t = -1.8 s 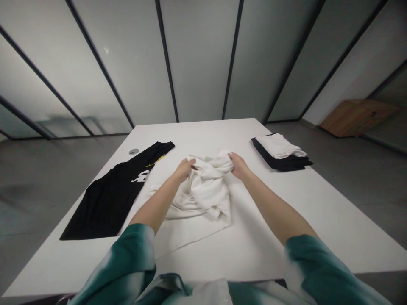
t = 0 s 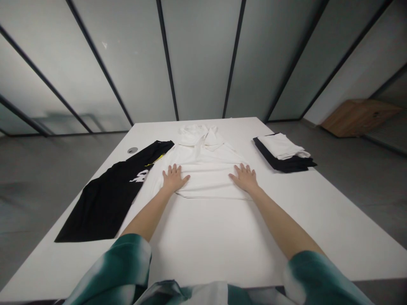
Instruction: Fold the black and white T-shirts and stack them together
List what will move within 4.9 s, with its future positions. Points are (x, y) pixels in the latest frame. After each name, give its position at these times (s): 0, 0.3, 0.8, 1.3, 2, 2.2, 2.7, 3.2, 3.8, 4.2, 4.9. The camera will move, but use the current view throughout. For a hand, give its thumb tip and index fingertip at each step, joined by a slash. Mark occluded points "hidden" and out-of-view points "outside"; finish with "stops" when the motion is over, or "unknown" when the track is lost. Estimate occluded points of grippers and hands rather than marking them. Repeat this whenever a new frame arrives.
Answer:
white T-shirt: (207, 166) (206, 170) (210, 178) (212, 181) (211, 183) (211, 184) (216, 183) (216, 183) (213, 184) (212, 183) (205, 186)
left hand: (188, 176)/(179, 167) (177, 176)/(170, 167) (173, 189)/(170, 191) (189, 175)/(186, 166) (193, 169)/(190, 163) (192, 171)/(190, 166) (192, 171)/(191, 167) (193, 171)/(191, 167) (193, 171)/(191, 167) (193, 171)/(191, 166) (184, 158)/(179, 152)
right hand: (230, 174)/(235, 167) (241, 173)/(244, 167) (259, 190)/(261, 192) (235, 176)/(238, 167) (229, 168)/(237, 167) (234, 164)/(234, 162) unknown

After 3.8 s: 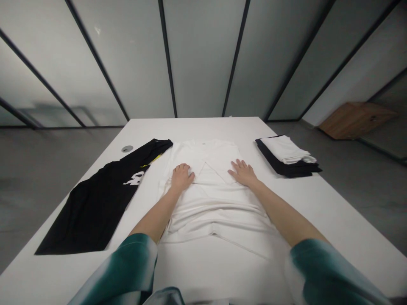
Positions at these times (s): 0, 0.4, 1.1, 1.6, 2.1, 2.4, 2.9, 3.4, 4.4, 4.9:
white T-shirt: (213, 186) (212, 186) (205, 189) (208, 189) (207, 185) (207, 183) (208, 181) (207, 173) (208, 175) (215, 188)
left hand: (192, 173)/(190, 168) (192, 173)/(190, 168) (183, 158)/(177, 151) (189, 169)/(183, 160) (192, 163)/(185, 155) (193, 161)/(187, 153) (194, 170)/(187, 160) (192, 158)/(186, 151) (155, 205)/(156, 191) (98, 175)/(119, 179)
right hand: (229, 171)/(232, 163) (231, 169)/(234, 162) (230, 173)/(231, 166) (230, 172)/(232, 164) (221, 163)/(225, 155) (221, 160)/(225, 153) (222, 170)/(228, 161) (223, 157)/(225, 151) (269, 202)/(264, 191) (335, 174)/(315, 181)

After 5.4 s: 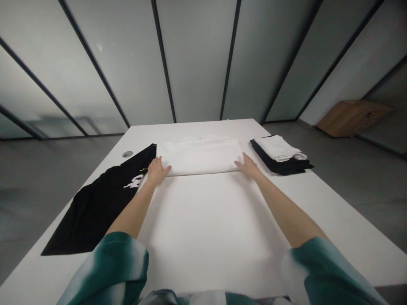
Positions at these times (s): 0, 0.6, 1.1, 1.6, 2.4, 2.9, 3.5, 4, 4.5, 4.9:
white T-shirt: (201, 157) (203, 157) (201, 157) (201, 159) (204, 176) (204, 185) (202, 184) (205, 177) stops
left hand: (169, 165)/(160, 157) (166, 169)/(164, 166) (162, 168)/(159, 172) (156, 162)/(152, 166) (152, 193)/(146, 193) (157, 171)/(150, 165) (156, 159)/(156, 160) (167, 150)/(163, 144) (171, 177)/(163, 167) (176, 188)/(172, 176)
right hand: (236, 159)/(242, 151) (248, 164)/(248, 165) (245, 166)/(244, 165) (253, 161)/(254, 165) (260, 193)/(258, 187) (251, 171)/(252, 168) (249, 154)/(247, 154) (242, 153)/(249, 144) (241, 176)/(247, 167) (231, 191)/(236, 180)

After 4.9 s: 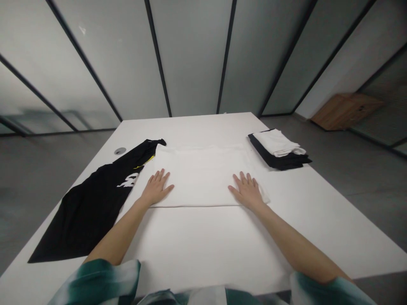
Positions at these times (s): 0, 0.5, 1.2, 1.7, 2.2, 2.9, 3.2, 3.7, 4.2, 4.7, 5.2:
white T-shirt: (202, 175) (200, 173) (198, 174) (206, 174) (207, 172) (210, 139) (207, 131) (205, 167) (202, 166) stops
left hand: (172, 186)/(168, 174) (175, 187)/(170, 176) (188, 181)/(182, 171) (183, 160)/(176, 160) (184, 155)/(179, 152) (169, 101)/(168, 104) (174, 104)/(170, 106) (176, 177)/(175, 173) (190, 182)/(186, 179) (187, 164)/(182, 154) (188, 178)/(188, 171)
right hand: (229, 187)/(233, 176) (233, 177)/(233, 167) (217, 168)/(219, 159) (235, 162)/(240, 164) (238, 160)/(242, 158) (262, 108)/(264, 106) (255, 112)/(257, 112) (244, 170)/(243, 170) (222, 162)/(223, 155) (226, 179)/(225, 178) (219, 182)/(218, 173)

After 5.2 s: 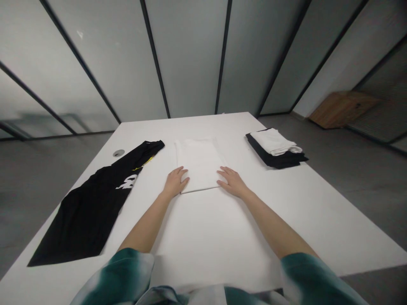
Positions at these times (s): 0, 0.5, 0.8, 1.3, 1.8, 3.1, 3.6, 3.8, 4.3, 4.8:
white T-shirt: (199, 164) (200, 165) (200, 165) (200, 164) (201, 161) (202, 171) stops
left hand: (187, 178)/(187, 171) (187, 178)/(186, 171) (187, 178)/(186, 171) (195, 193)/(195, 183) (191, 178)/(192, 177) (186, 166)/(184, 154) (188, 178)/(185, 168) (181, 171)/(180, 165) (182, 173)/(179, 165) (183, 174)/(180, 166)
right hand: (218, 181)/(217, 172) (218, 181)/(216, 173) (219, 181)/(217, 173) (217, 185)/(215, 180) (214, 182)/(214, 176) (215, 161)/(217, 151) (218, 174)/(219, 166) (224, 168)/(223, 165) (222, 170)/(227, 168) (220, 170)/(221, 166)

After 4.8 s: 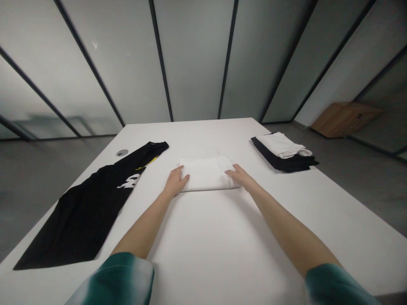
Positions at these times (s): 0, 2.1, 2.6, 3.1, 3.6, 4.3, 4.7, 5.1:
white T-shirt: (207, 174) hidden (291, 146) stops

